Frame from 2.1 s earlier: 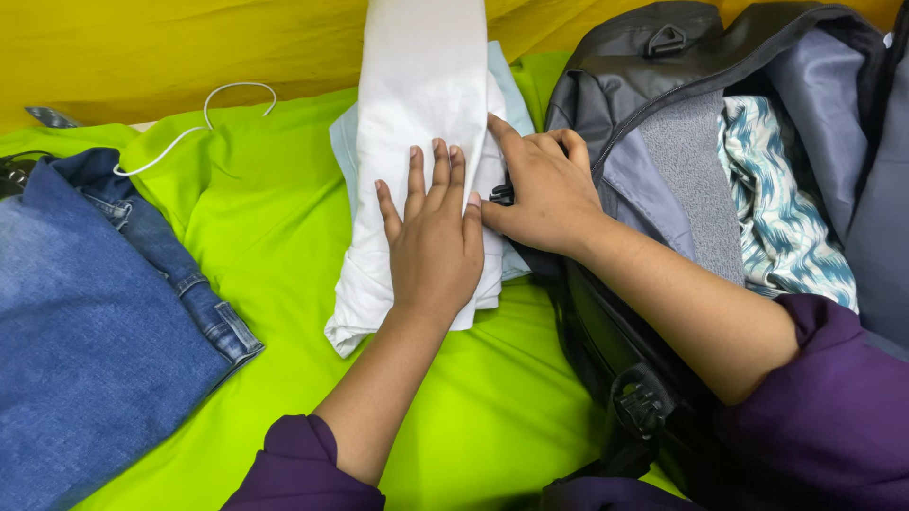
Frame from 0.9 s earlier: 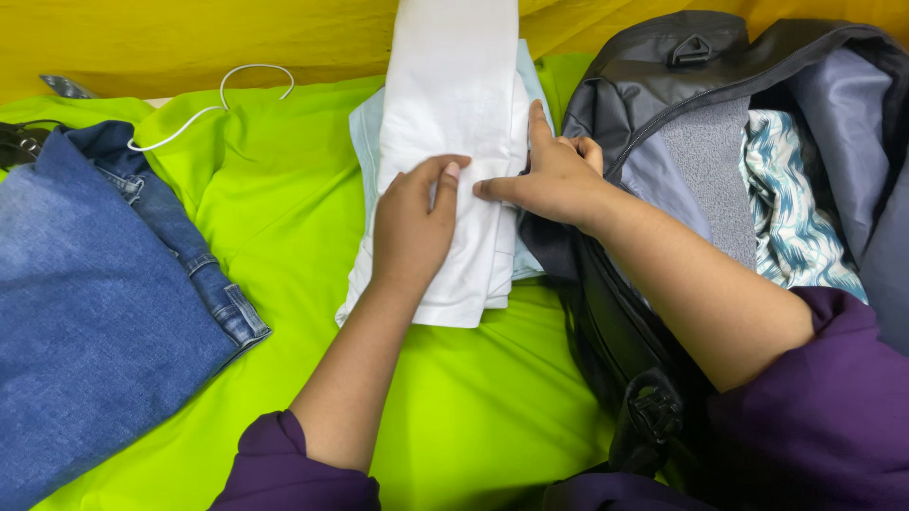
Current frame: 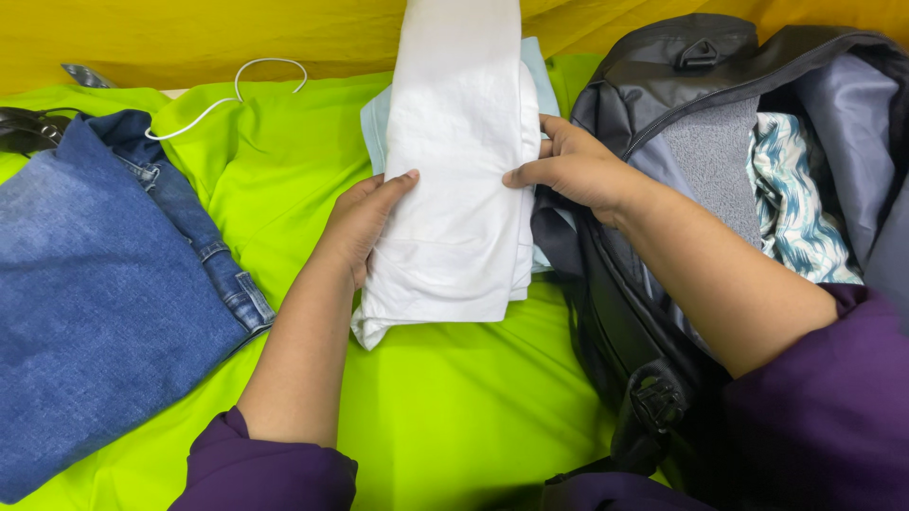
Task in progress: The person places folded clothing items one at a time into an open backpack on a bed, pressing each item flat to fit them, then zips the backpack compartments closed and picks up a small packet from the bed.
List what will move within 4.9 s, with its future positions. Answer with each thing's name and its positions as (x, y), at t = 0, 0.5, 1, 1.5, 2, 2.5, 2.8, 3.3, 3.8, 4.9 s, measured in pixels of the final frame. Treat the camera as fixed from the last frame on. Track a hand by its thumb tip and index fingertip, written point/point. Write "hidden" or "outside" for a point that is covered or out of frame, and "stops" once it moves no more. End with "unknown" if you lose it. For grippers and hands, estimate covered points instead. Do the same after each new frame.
folded white garment: (457, 163) (474, 193) (678, 202) (854, 265) (864, 268) (872, 257) (876, 251) (832, 237) (865, 245) (901, 262)
left hand: (416, 174)/(420, 184) (425, 139)/(460, 146) (663, 155)/(602, 87) (866, 308)/(831, 160) (885, 309)/outside (892, 323)/(901, 187) (881, 315)/(903, 187) (869, 207)/(818, 138) outside/(888, 172) outside
right hand: (503, 181)/(508, 132) (544, 130)/(520, 133) (748, 90)/(676, 88) outside/(886, 187) (865, 192)/(901, 115) (886, 126)/outside outside (820, 109)/(871, 33) (886, 99)/outside (864, 183)/(858, 110)

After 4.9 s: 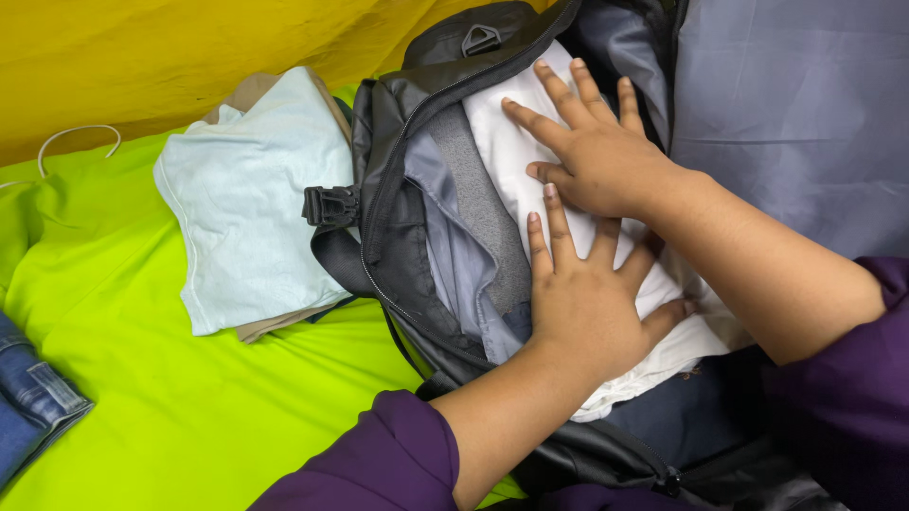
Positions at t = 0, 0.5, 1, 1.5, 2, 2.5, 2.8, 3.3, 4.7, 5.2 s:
folded white garment: (596, 234) (600, 216) (636, 182) (622, 183) (598, 197) (516, 256) stops
folded light blue garment: (257, 202) (257, 202) (257, 202) (257, 202) (257, 202) (257, 202) (257, 202) (279, 203) (528, 187) (553, 224)
left hand: (690, 309)/(659, 224) (701, 335)/(681, 253) (711, 305)/(711, 237) (686, 286)/(675, 224) (690, 293)/(673, 228) (567, 302)/(558, 295) (346, 267)/(353, 246) (208, 339)/(173, 281) (366, 302)/(347, 191) (494, 226)/(387, 159)
right hand: (532, 174)/(506, 109) (529, 171)/(517, 120) (581, 117)/(574, 78) (575, 132)/(579, 79) (560, 139)/(571, 86) (523, 143)/(493, 130) (322, 159)/(291, 145) (175, 224)/(235, 181) (561, 136)/(533, 160) (535, 222)/(516, 133)

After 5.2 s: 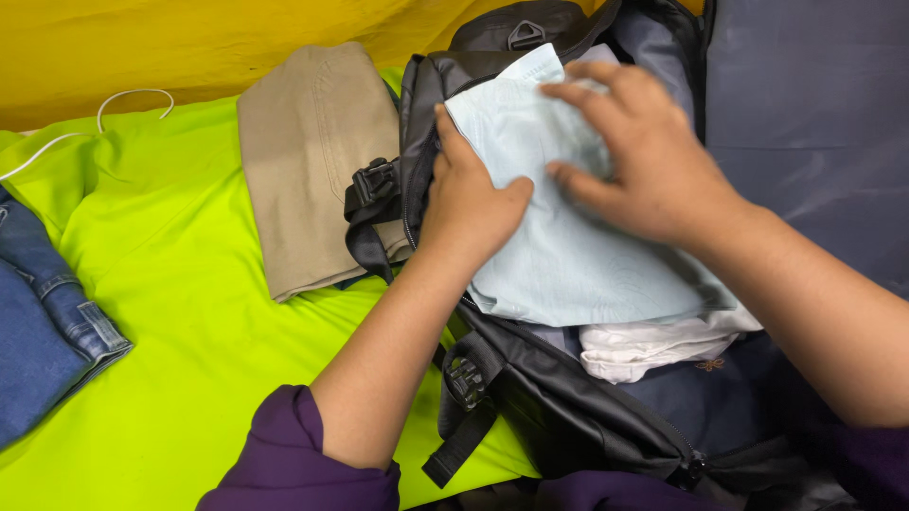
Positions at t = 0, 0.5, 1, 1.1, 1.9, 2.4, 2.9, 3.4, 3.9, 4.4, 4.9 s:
folded light blue garment: (575, 206) (583, 168) (567, 126) (570, 118) (561, 130) (564, 117) (561, 117) (564, 126) (571, 124) stops
left hand: (521, 185)/(427, 113) (498, 111)/(500, 16) (496, 126)/(455, 75) (507, 140)/(461, 89) (472, 238)/(471, 114) (446, 265)/(474, 173) (448, 253)/(494, 186) (444, 269)/(491, 195) (443, 276)/(493, 201) (468, 280)/(514, 209) (505, 235)/(508, 195)
right hand: (562, 180)/(554, 91) (504, 175)/(489, 131) (460, 85)/(446, 39) (458, 78)/(446, 33) (470, 219)/(459, 107) (481, 172)/(461, 78) (482, 175)/(465, 80) (502, 251)/(459, 124) (521, 236)/(489, 128) (537, 247)/(496, 142) (534, 249)/(506, 138)

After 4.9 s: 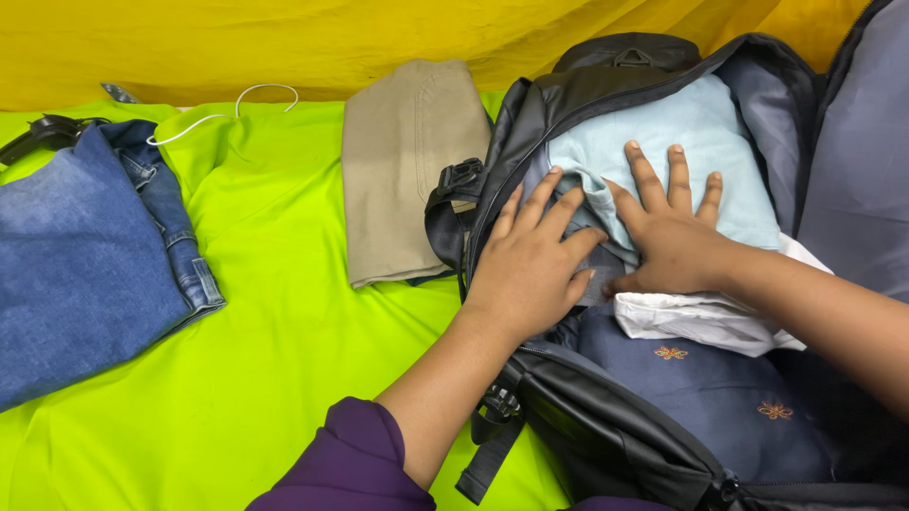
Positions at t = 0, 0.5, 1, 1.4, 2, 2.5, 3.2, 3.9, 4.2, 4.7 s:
folded light blue garment: (665, 170) (623, 127) stops
folded khaki trousers: (412, 170) (412, 170) (412, 170) (403, 163) (392, 174) (362, 154) (401, 202) (683, 235) (718, 241) (704, 242)
left hand: (590, 276)/(601, 237) (390, 166)/(360, 123) (316, 236)/(308, 188) (322, 230)/(311, 189) (293, 201)/(265, 171) (216, 166)/(175, 148) (82, 136)/(203, 106) (567, 184)/(589, 198) (630, 260)/(595, 278) (612, 328)/(571, 306)
right hand: (611, 295)/(602, 180) (406, 131)/(375, 109) (318, 160)/(367, 98) (349, 141)/(421, 108) (339, 144)/(362, 142) (285, 112)/(301, 98) (363, 108)/(344, 106) (698, 173)/(692, 176) (717, 180)/(759, 113) (554, 229)/(518, 193)

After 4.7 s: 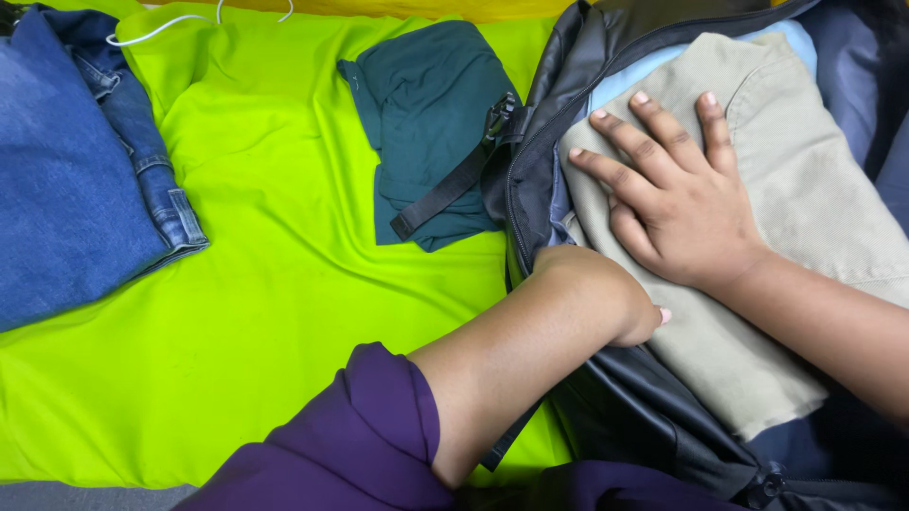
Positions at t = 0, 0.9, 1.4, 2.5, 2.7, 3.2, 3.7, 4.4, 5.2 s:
folded khaki trousers: (746, 227) (800, 278) (865, 320) (834, 286) (825, 275) (831, 267) (817, 296) (898, 346) (851, 340)
left hand: (663, 318)/(609, 288) (730, 390)/(683, 332) (754, 393)/(710, 343) outside (901, 508)/outside outside outside (842, 424)/(840, 269) (806, 339)/(740, 169)
right hand: (614, 201)/(578, 153) (635, 283)/(616, 213) (678, 300)/(653, 224) outside outside/(907, 111) outside outside/(893, 135) (832, 249)/(875, 156) (809, 218)/(809, 164)

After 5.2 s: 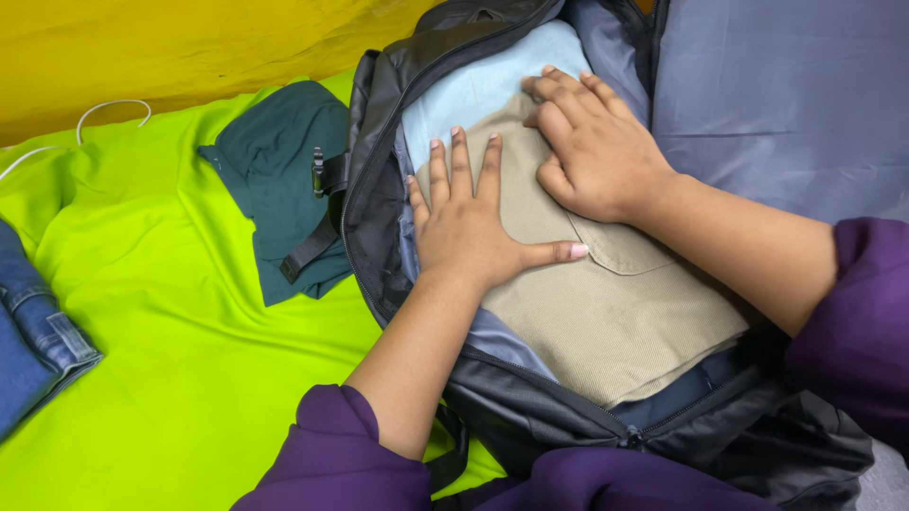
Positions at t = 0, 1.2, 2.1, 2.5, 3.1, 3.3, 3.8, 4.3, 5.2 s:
folded khaki trousers: (582, 248) (560, 185) (544, 189) (543, 201) (501, 231) (469, 238) (469, 238) hidden hidden
folded blue jeans: (31, 334) (31, 334) (31, 334) (31, 334) (31, 334) (31, 334) (31, 334) (31, 334) outside
left hand: (582, 259)/(489, 137) (426, 11)/outside (565, 170)/(571, 84) (562, 168)/(570, 91) (512, 219)/(489, 159) (432, 244)/(417, 178) outside outside outside
right hand: (551, 159)/(537, 116) (468, 219)/(456, 190) (453, 223)/(426, 168) (455, 229)/(429, 177) (432, 233)/(414, 180) (363, 233)/(347, 190) (71, 286)/(70, 200) outside outside

